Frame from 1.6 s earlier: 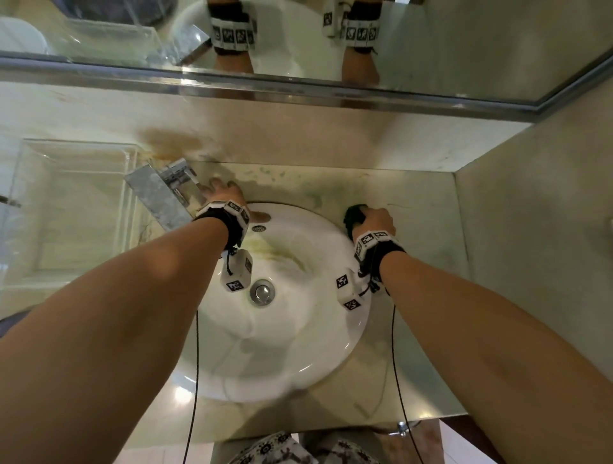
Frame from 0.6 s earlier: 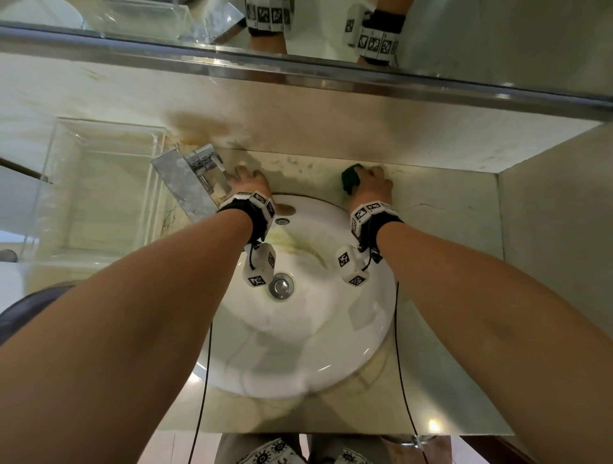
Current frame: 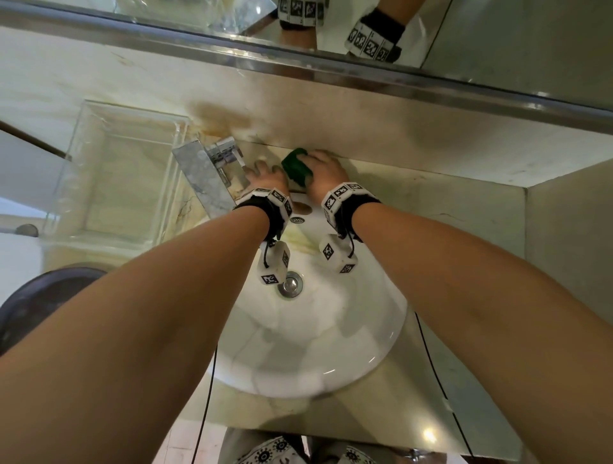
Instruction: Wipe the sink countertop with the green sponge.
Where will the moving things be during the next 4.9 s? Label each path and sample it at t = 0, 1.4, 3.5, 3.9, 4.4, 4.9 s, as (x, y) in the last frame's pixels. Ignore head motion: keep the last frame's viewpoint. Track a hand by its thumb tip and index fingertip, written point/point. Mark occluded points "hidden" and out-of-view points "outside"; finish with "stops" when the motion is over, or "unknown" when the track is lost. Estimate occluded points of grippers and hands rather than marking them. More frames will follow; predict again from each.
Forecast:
green sponge: (296, 166) (278, 163) (364, 182) (348, 184) (399, 192) (411, 214)
left hand: (311, 210)/(272, 169) (304, 194)/(281, 161) (365, 199)/(371, 190) (339, 214)/(316, 166) (341, 215)/(313, 175) (343, 215)/(314, 169)
right hand: (308, 176)/(300, 156) (348, 192)/(380, 171) (367, 194)/(376, 175) (345, 194)/(343, 184) (401, 199)/(407, 183) (404, 223)/(413, 209)

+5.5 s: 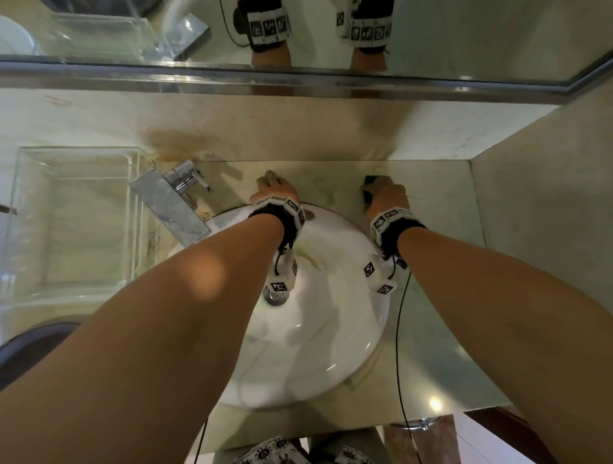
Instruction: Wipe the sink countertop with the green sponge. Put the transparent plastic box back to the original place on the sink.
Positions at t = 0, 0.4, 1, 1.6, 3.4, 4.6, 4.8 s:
green sponge: (369, 190) (370, 216) (367, 217) (295, 191) (303, 190) stops
transparent plastic box: (75, 223) (75, 223) (75, 223) (75, 223) (75, 223) (102, 222) (88, 227)
left hand: (314, 214)/(276, 177) (314, 214)/(279, 181) (306, 224)/(293, 198) (279, 215)/(259, 198) (7, 279)/outside outside/(47, 257) outside/(26, 259)
right hand: (367, 203)/(365, 187) (372, 226)/(370, 221) (375, 228)/(365, 215) (308, 204)/(294, 192) (81, 244)/(114, 223) (156, 216)/(170, 231) (133, 209)/(165, 225)

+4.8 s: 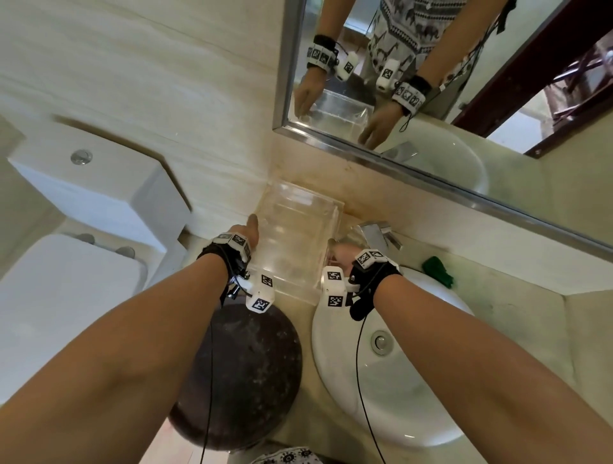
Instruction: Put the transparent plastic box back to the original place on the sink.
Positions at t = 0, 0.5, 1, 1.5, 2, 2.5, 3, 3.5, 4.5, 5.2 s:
transparent plastic box: (293, 239) (299, 229) (431, 269) (609, 311) outside outside (593, 327) (561, 326) (562, 319) (547, 311)
left hand: (254, 213)/(250, 245) (244, 208)/(248, 241) (401, 238)/(363, 277) outside/(564, 274) outside outside/(563, 232) (595, 290)/(514, 288) (545, 295)/(495, 306) (538, 294)/(495, 295) (533, 299)/(500, 291)
right hand: (328, 239)/(331, 257) (343, 239)/(339, 251) (511, 281)/(473, 313) outside outside outside outside outside/(578, 370) (607, 350)/(573, 355) (575, 342)/(542, 351)

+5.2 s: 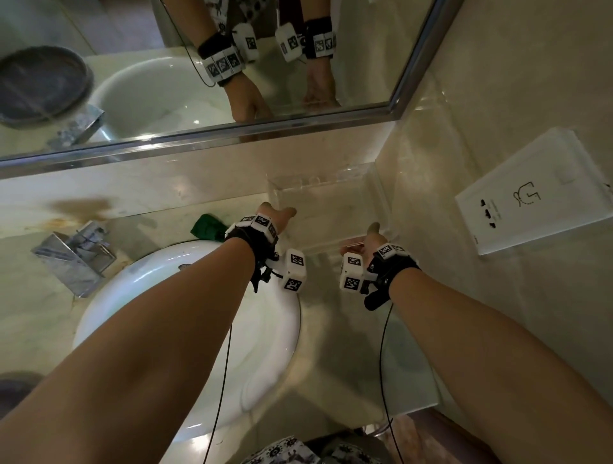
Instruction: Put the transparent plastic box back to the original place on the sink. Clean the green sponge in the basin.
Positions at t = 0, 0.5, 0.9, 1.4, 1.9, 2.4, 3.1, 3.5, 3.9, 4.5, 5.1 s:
green sponge: (209, 228) (209, 228) (209, 228) (209, 228) (206, 227) (204, 220) (118, 293) outside outside outside outside
left hand: (295, 208)/(277, 214) (291, 223)/(269, 208) (259, 239)/(243, 219) (190, 249)/(178, 223) (204, 230)/(206, 217) (193, 221)/(189, 214) (88, 295)/(100, 272) outside outside outside outside
right hand: (372, 223)/(342, 251) (362, 241)/(371, 237) (303, 235)/(305, 224) (235, 237)/(230, 227) (211, 235)/(214, 230) (215, 220)/(210, 220) (145, 286)/(122, 246) outside outside outside outside

